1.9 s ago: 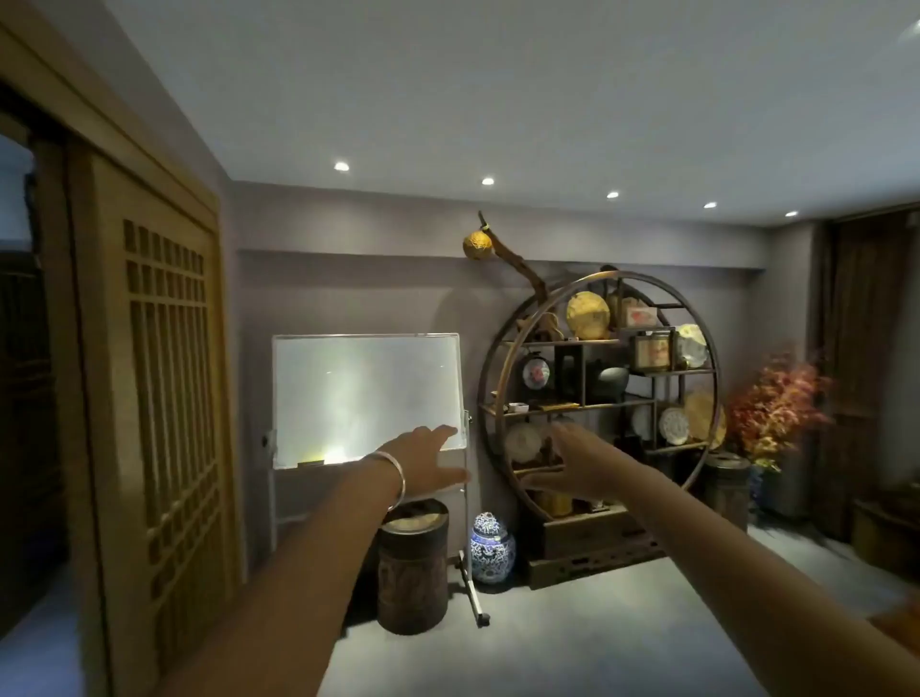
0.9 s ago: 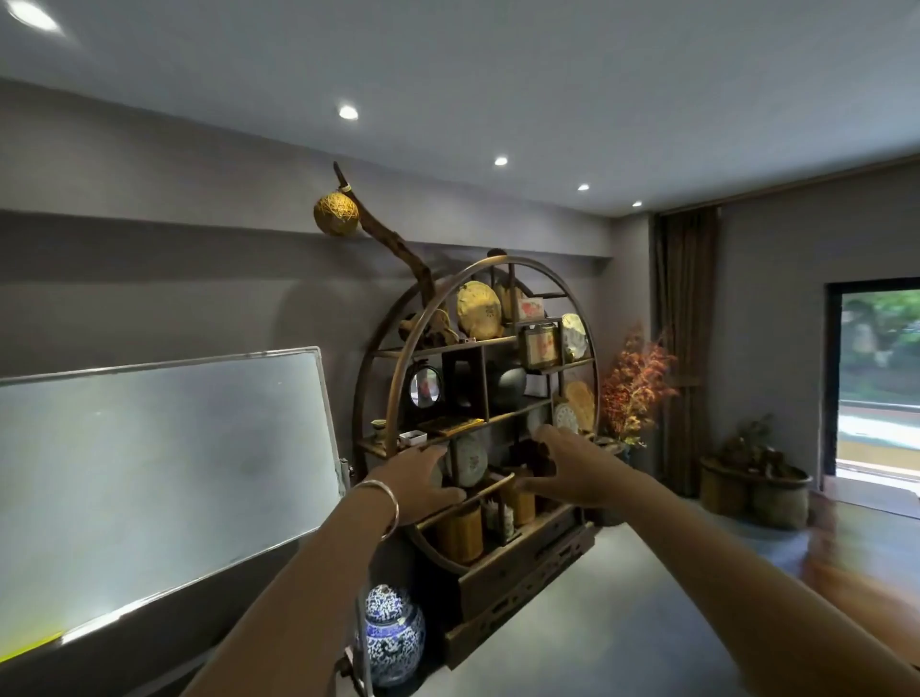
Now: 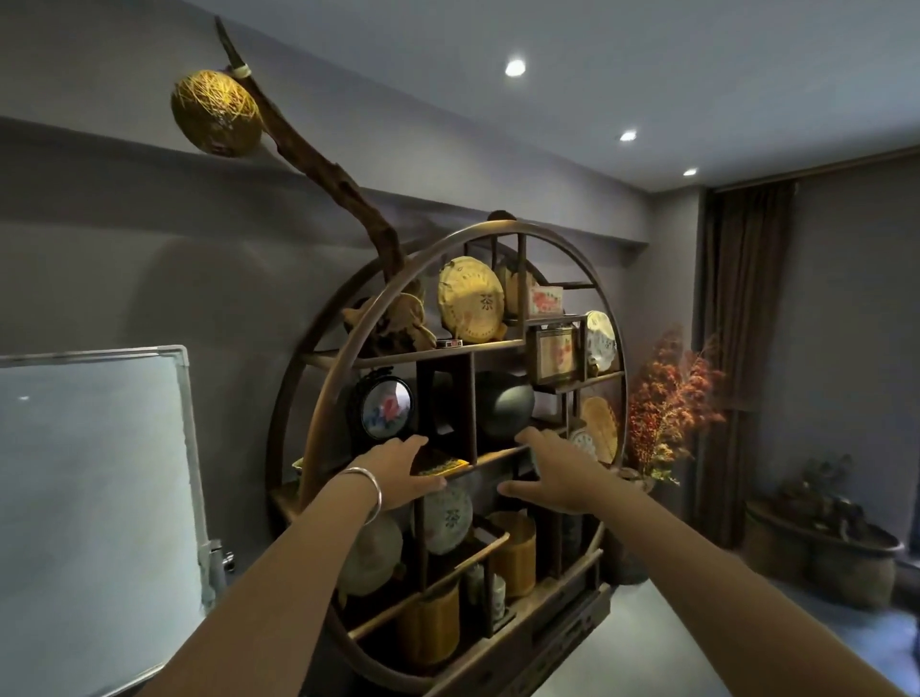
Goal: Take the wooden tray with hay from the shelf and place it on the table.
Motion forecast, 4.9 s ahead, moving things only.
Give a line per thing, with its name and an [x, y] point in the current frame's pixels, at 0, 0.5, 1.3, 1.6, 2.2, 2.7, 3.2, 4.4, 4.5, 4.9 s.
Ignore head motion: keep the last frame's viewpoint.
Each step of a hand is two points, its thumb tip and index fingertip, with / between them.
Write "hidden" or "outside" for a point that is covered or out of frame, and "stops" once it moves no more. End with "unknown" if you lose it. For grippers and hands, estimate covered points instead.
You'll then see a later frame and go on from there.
square wooden tray: [438, 464] [438, 464] [438, 464] [423, 461] [431, 469] [431, 470] [433, 473] [444, 488] [449, 489] [511, 514]
hay (dried tea leaves): hidden [426, 467] [426, 467] [422, 464] [430, 473] [430, 474] [432, 477] [443, 491] [448, 491] [511, 514]
left hand: [445, 482]/[428, 436] [437, 430]/[425, 405] [419, 491]/[413, 482] [416, 495]/[411, 483] [422, 503]/[421, 491] [421, 501]/[422, 487] [413, 494]/[413, 490] [412, 489]/[418, 491] [414, 487]/[421, 490] [468, 502]/[474, 509]
right hand: [500, 485]/[512, 434] [475, 412]/[481, 387] [467, 475]/[466, 462] [468, 475]/[466, 463] [475, 481]/[475, 471] [471, 465]/[467, 469] [468, 465]/[462, 471] [475, 466]/[468, 475] [482, 467]/[475, 476] [554, 502]/[542, 514]

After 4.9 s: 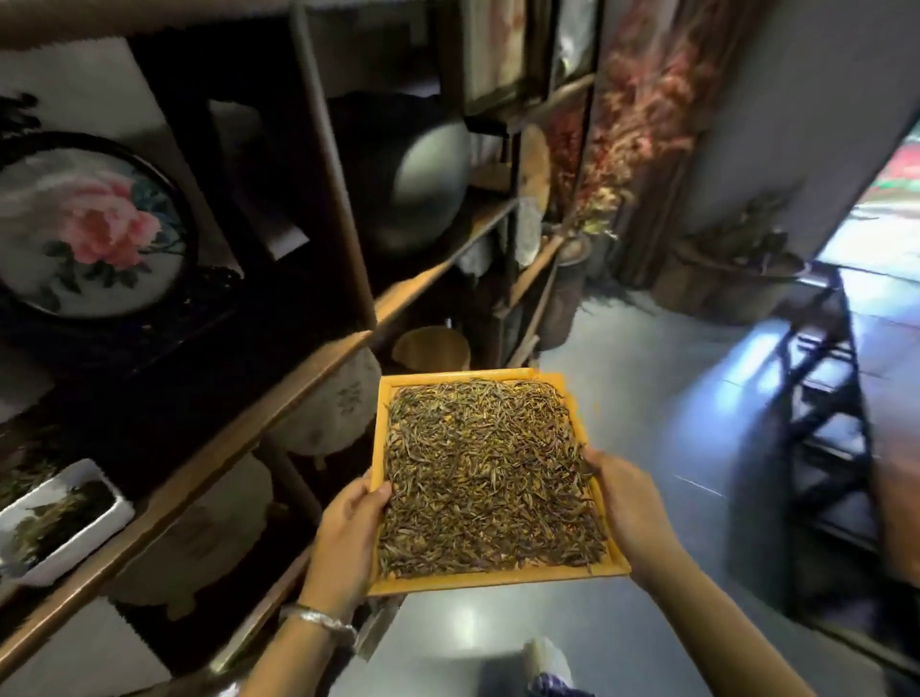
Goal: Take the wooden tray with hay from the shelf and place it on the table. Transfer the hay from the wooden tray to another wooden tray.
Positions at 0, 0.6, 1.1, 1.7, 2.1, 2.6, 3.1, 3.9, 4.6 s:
square wooden tray: [489, 479] outside hidden hidden hidden hidden hidden hidden hidden
hay (dried tea leaves): [489, 479] outside hidden hidden hidden hidden hidden hidden hidden
left hand: [388, 485]/[406, 497] [913, 588]/outside outside outside unknown
right hand: [589, 447]/[566, 479] outside unknown

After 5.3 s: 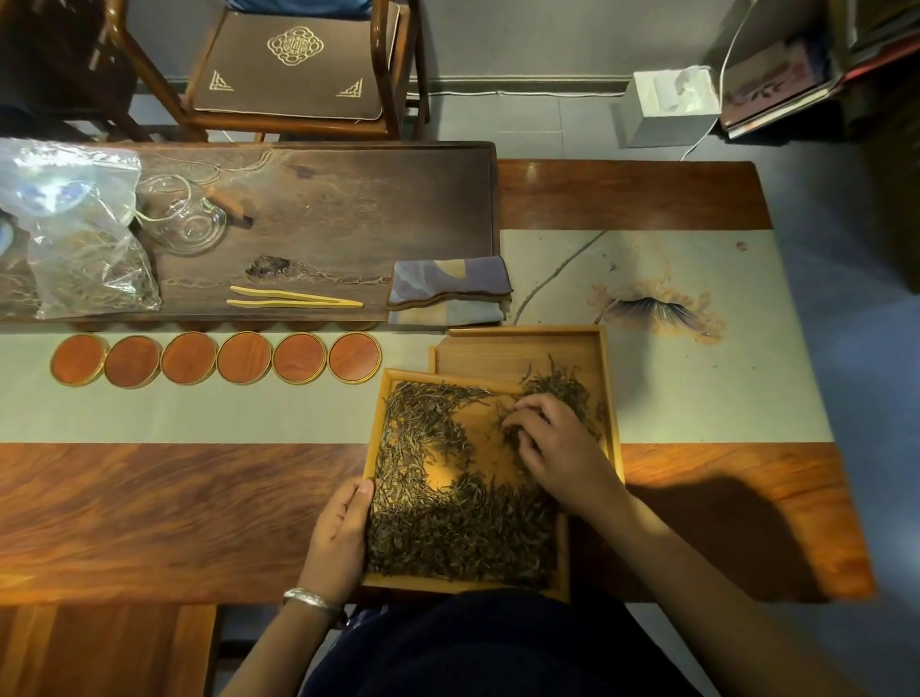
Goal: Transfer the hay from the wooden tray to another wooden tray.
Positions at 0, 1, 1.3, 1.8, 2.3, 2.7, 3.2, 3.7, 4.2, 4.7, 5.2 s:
hay (dried tea leaves): [453, 503] [439, 521] [438, 525] [439, 524] [444, 523] [446, 527] [448, 534] [446, 538] [439, 540] [446, 543] [450, 546]
left hand: [368, 483]/[392, 492] [358, 498]/[382, 509] [360, 500]/[382, 512] [363, 499]/[385, 509] [369, 493]/[392, 501] [370, 494]/[395, 500] [368, 498]/[394, 505] [361, 501]/[386, 511] [370, 496]/[394, 502] [366, 500]/[390, 508] [373, 491]/[398, 497]
right hand: [522, 435]/[508, 420] [491, 521]/[494, 479] [502, 490]/[501, 470] [533, 434]/[522, 419] [479, 446]/[476, 418] [455, 467]/[443, 439] [499, 451]/[494, 429] [541, 428]/[536, 413] [427, 496]/[420, 456] [449, 486]/[439, 450] [403, 464]/[395, 410]

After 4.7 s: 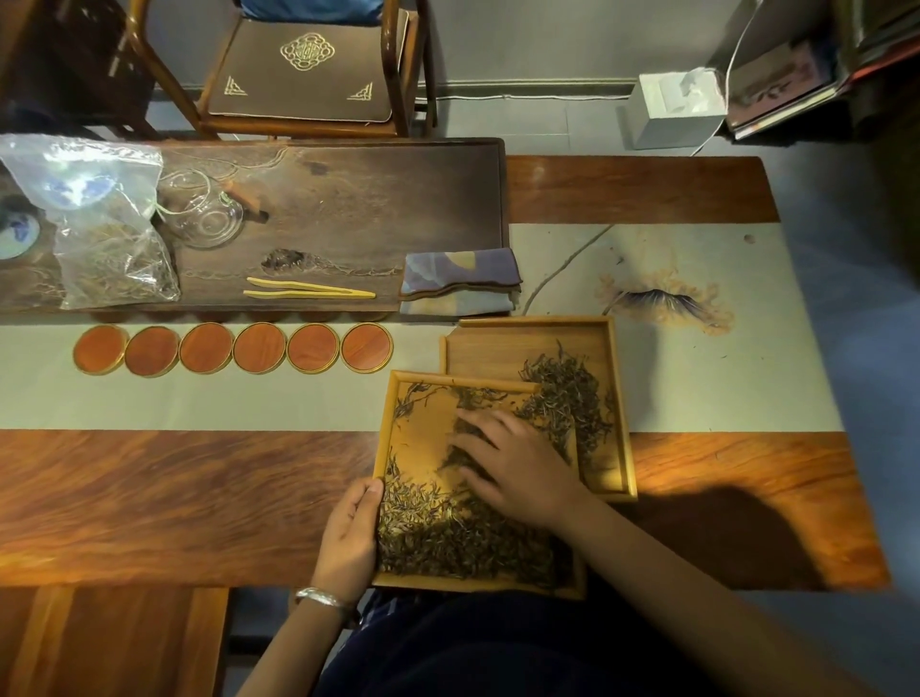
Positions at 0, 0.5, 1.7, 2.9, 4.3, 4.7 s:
hay (dried tea leaves): [457, 526] [463, 529] [480, 527] [479, 526] [521, 527] [523, 518]
right hand: [461, 469]/[450, 436] [416, 447]/[408, 396] [513, 449]/[506, 425] [503, 449]/[492, 421] [516, 448]/[509, 424] [537, 418]/[531, 396]

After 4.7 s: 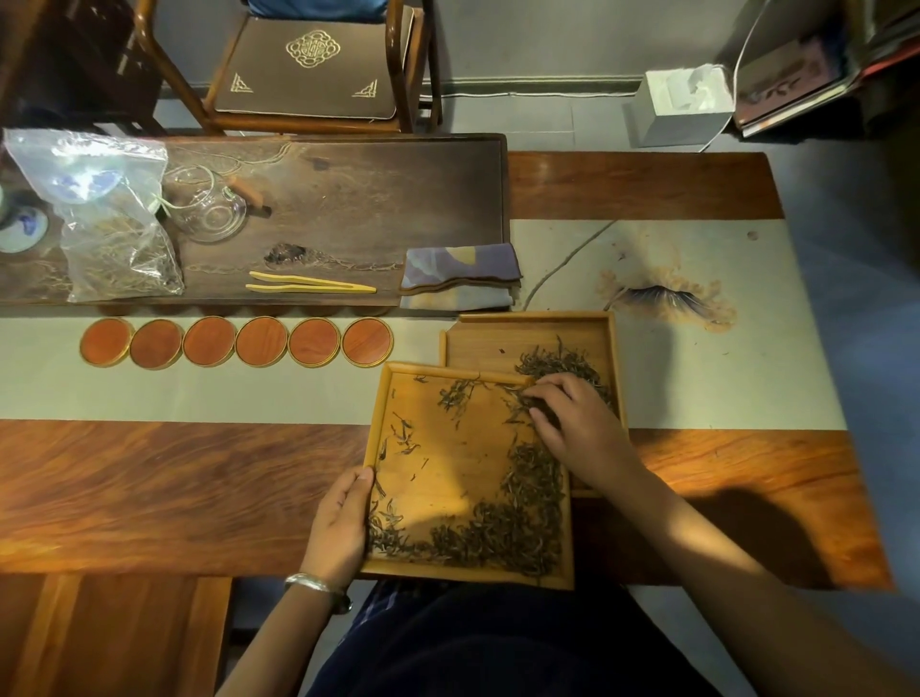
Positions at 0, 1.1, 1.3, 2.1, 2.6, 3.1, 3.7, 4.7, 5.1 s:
hay (dried tea leaves): [517, 510] [560, 378] [559, 372] [567, 378] [567, 378] [567, 378] [567, 378] [567, 378] [563, 361]
right hand: [535, 412]/[530, 391] [522, 441]/[515, 423] [529, 426]/[521, 413] [440, 491]/[423, 459] [531, 428]/[523, 406] [443, 448]/[432, 411] [532, 426]/[523, 405] [529, 435]/[523, 410] [551, 400]/[543, 385]

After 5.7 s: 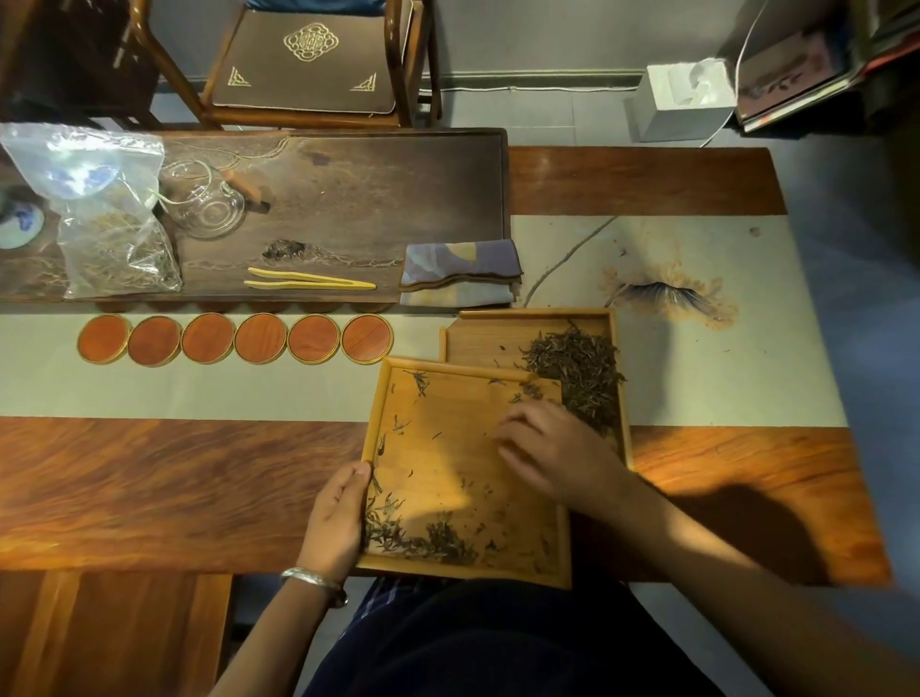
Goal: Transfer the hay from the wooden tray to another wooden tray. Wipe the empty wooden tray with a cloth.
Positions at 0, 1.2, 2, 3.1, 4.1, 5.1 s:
square wooden tray: [466, 471] [451, 468] [452, 453] [459, 424] [468, 449] [455, 446]
hay (dried tea leaves): [578, 377] [556, 370] [549, 364] stops
folded blue-purple cloth: [460, 273] [460, 273] [432, 272] [478, 320] [487, 358] [509, 356]
left hand: [364, 465]/[387, 483] [345, 469]/[371, 482] [344, 458]/[372, 468] [351, 427]/[380, 432] [367, 452]/[391, 452] [354, 446]/[378, 453]
right hand: [504, 451]/[496, 432] [567, 409]/[565, 377] [446, 295]/[452, 275] [463, 317]/[456, 279] [474, 366]/[479, 346] [503, 359]/[507, 342]

